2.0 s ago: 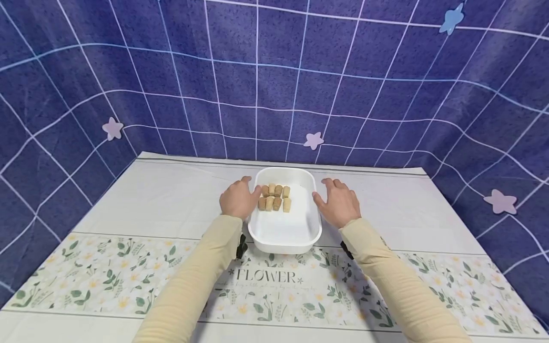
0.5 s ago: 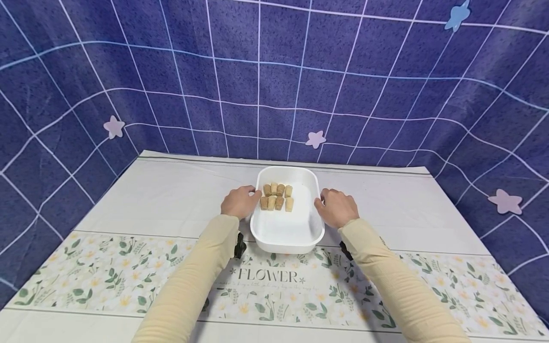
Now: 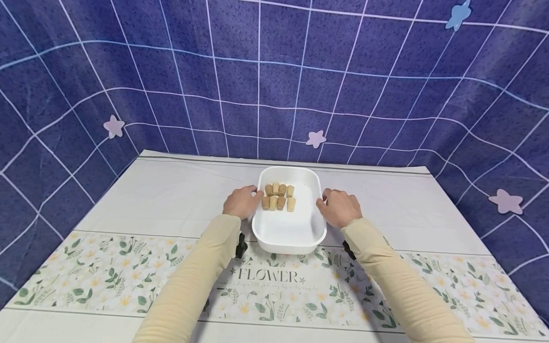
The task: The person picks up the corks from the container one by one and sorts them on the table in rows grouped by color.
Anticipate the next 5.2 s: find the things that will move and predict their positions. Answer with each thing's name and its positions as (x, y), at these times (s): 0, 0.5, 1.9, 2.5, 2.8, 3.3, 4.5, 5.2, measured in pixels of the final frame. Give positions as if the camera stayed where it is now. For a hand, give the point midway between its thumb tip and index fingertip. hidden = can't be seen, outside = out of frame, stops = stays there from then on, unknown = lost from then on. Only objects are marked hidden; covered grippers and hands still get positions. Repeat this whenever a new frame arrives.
right hand: (316, 200) (317, 200) (311, 184) (298, 182) (292, 185) (288, 192) (288, 205) (289, 207)

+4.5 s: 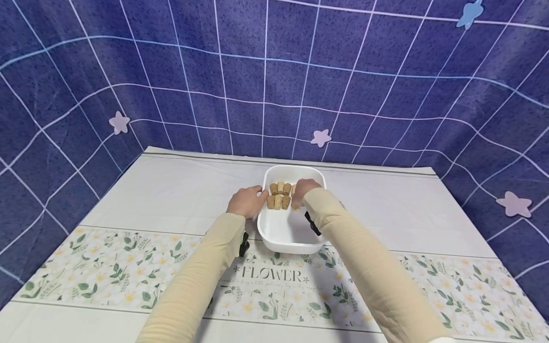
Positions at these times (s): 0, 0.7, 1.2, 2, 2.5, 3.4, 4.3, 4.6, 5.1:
light tan cork: hidden hidden hidden (291, 192) (302, 183) (329, 182) (338, 197) (337, 200) (337, 202)
right hand: (292, 204) (293, 206) (291, 206) (289, 195) (297, 186) (323, 184) (335, 199) stops

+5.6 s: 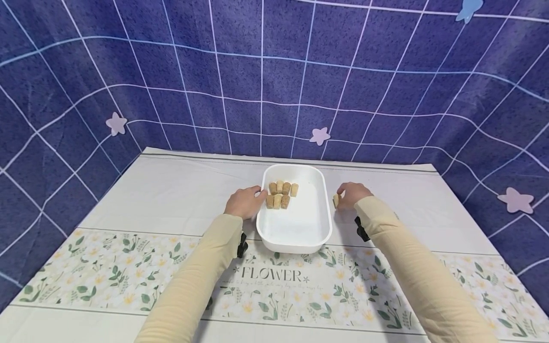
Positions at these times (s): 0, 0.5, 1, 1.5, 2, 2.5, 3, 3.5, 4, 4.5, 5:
right hand: (334, 200) (335, 199) (330, 187) (316, 181) (298, 184) (288, 189) (284, 196) (282, 202) (281, 206) (282, 207) (284, 200)

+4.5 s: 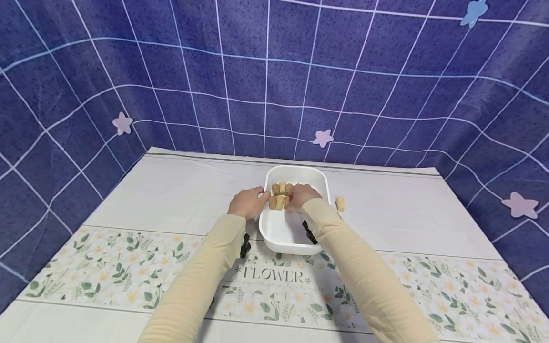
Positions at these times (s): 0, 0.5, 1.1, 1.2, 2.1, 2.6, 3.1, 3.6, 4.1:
dark brown cork: (287, 201) (291, 198) (295, 188) (296, 186) (328, 179) (339, 189) (343, 202) (344, 213) (344, 220)
right hand: (284, 208) (287, 201) (290, 191) (290, 189) (322, 181) (332, 192) (337, 205) (338, 219) (339, 225)

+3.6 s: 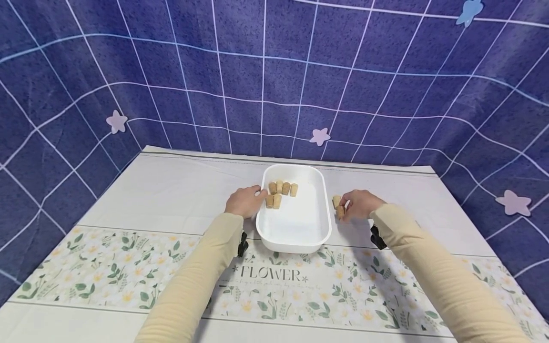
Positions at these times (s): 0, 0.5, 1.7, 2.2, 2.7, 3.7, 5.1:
right hand: (335, 218) (336, 223) (335, 222) (336, 213) (334, 194) (312, 184) (278, 195)

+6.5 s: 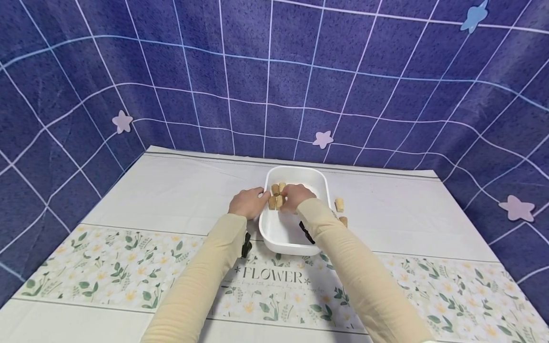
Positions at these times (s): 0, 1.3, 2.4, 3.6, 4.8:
light tan cork: (280, 201) (285, 191) (314, 175) (352, 188) (356, 205)
right hand: (277, 203) (282, 194) (309, 177) (347, 190) (353, 206)

